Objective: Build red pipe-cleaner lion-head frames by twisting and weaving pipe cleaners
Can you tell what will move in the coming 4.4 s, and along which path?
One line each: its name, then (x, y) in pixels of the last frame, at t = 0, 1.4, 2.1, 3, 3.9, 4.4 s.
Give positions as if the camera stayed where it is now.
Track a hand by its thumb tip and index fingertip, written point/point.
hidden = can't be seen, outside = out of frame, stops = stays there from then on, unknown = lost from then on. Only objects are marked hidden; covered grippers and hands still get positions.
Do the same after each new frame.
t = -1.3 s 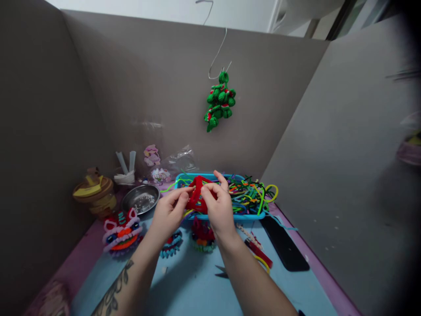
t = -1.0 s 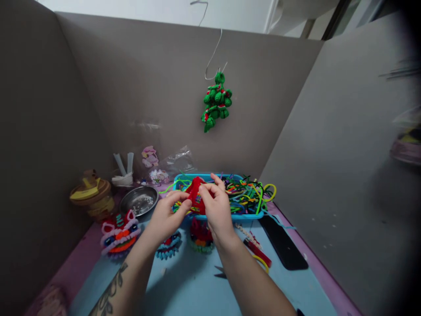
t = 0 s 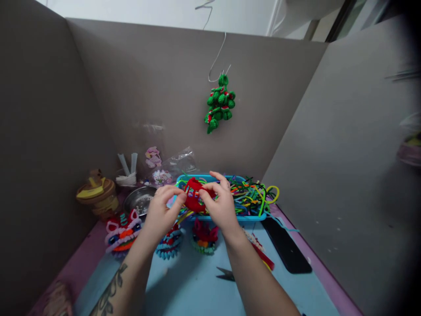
red pipe-cleaner lion-head frame: (195, 195) (194, 193) (191, 214) (186, 203) (192, 207) (193, 212)
left hand: (185, 195)/(185, 198) (186, 199)/(187, 203) (187, 199)/(187, 206) (177, 192)/(177, 197) (187, 201)/(188, 207) (191, 200)/(190, 209)
right hand: (202, 190)/(201, 191) (203, 192)/(203, 195) (196, 199)/(195, 198) (201, 195)/(195, 190) (198, 199)/(191, 194) (196, 202)/(195, 204)

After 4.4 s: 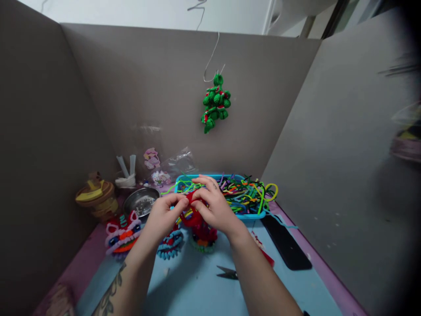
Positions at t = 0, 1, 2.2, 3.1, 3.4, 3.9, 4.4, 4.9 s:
red pipe-cleaner lion-head frame: (191, 212) (195, 200) (198, 315) (199, 292) (202, 297) (200, 298) (198, 276) (202, 291)
left hand: (189, 200)/(188, 209) (194, 201)/(195, 207) (198, 299)/(189, 310) (190, 275)/(188, 286) (196, 293)/(194, 299) (198, 287)/(205, 299) (198, 292)/(201, 306) (197, 296)/outside
right hand: (194, 202)/(193, 204) (198, 195)/(196, 200) (232, 281)/(232, 292) (218, 265)/(211, 260) (208, 274)/(205, 274) (207, 284)/(201, 290) (205, 281)/(202, 286) (205, 283)/(196, 275)

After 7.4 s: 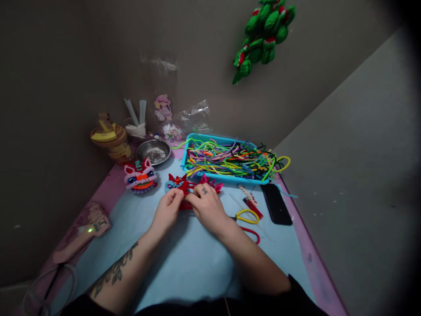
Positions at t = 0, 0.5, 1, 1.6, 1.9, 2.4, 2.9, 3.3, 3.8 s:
red pipe-cleaner lion-head frame: (187, 197) (188, 195) (193, 194) (189, 192) (190, 193) (196, 193) (193, 190) (190, 191) (190, 190)
right hand: (191, 199)/(188, 201) (187, 207)/(178, 211) (193, 199)/(187, 192) (191, 205)/(184, 196) (186, 209)/(180, 212) (196, 197)/(195, 184) (195, 196)/(193, 199) (194, 197)/(193, 201) (192, 196)/(190, 197)

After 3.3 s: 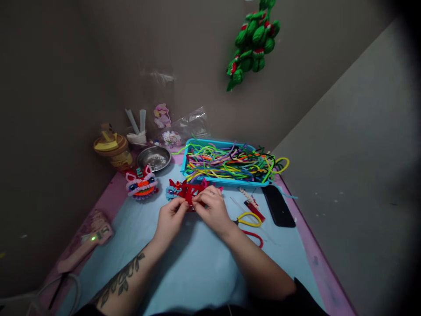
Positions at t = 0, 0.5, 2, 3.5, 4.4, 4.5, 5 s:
red pipe-cleaner lion-head frame: (191, 196) (190, 195) (198, 211) (202, 204) (196, 203) (196, 203) (193, 199)
right hand: (194, 201)/(193, 206) (193, 201)/(191, 202) (203, 196)/(202, 199) (201, 199)/(204, 195) (197, 196)/(196, 200) (197, 197)/(194, 201) (193, 202)/(190, 202)

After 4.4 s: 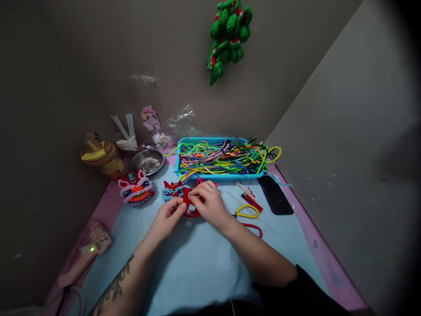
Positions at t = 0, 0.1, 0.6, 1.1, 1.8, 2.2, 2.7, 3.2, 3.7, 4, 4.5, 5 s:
left hand: (188, 204)/(187, 210) (188, 203)/(187, 210) (184, 204)/(185, 208) (185, 204)/(185, 206) (183, 201)/(183, 206) (184, 201)/(184, 210) (187, 206)/(188, 211) (187, 205)/(187, 209) (181, 201)/(182, 206) (178, 200)/(179, 206) (187, 206)/(187, 213) (179, 200)/(181, 204)
right hand: (191, 196)/(190, 199) (190, 196)/(188, 201) (187, 202)/(185, 202) (190, 201)/(189, 204) (189, 205)/(182, 206) (191, 205)/(187, 210) (192, 196)/(193, 198) (195, 192)/(194, 193) (186, 204)/(184, 205) (187, 203)/(186, 203) (195, 193)/(194, 197) (188, 201)/(188, 200)

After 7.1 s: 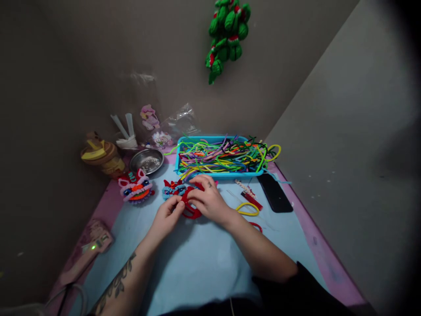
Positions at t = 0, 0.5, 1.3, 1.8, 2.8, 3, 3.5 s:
right hand: (190, 199)/(188, 200) (191, 201)/(189, 202) (194, 195)/(193, 197) (194, 192)/(196, 193) (192, 193)/(198, 191) (190, 196)/(195, 193) (189, 198)/(192, 197)

